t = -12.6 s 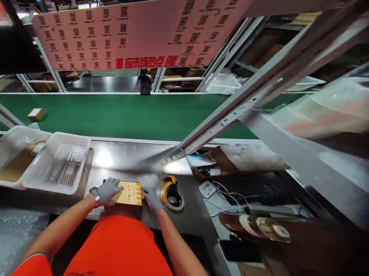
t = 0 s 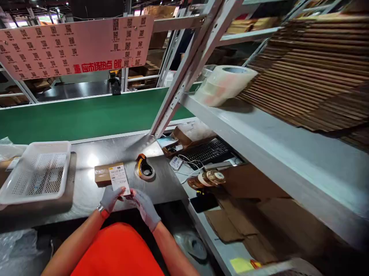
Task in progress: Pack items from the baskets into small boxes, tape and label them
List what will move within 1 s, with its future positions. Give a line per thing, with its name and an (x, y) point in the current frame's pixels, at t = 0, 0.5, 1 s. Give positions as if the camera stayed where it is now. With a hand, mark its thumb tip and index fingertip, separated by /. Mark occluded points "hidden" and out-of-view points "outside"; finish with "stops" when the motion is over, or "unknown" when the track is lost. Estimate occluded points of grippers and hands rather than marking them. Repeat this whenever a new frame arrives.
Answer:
white shipping label: (119, 179) (137, 194) (147, 200)
left hand: (126, 187)/(126, 188) (146, 201)/(141, 200) (151, 207)/(141, 197)
right hand: (132, 188)/(126, 190) (153, 209)/(145, 208) (162, 214)/(154, 216)

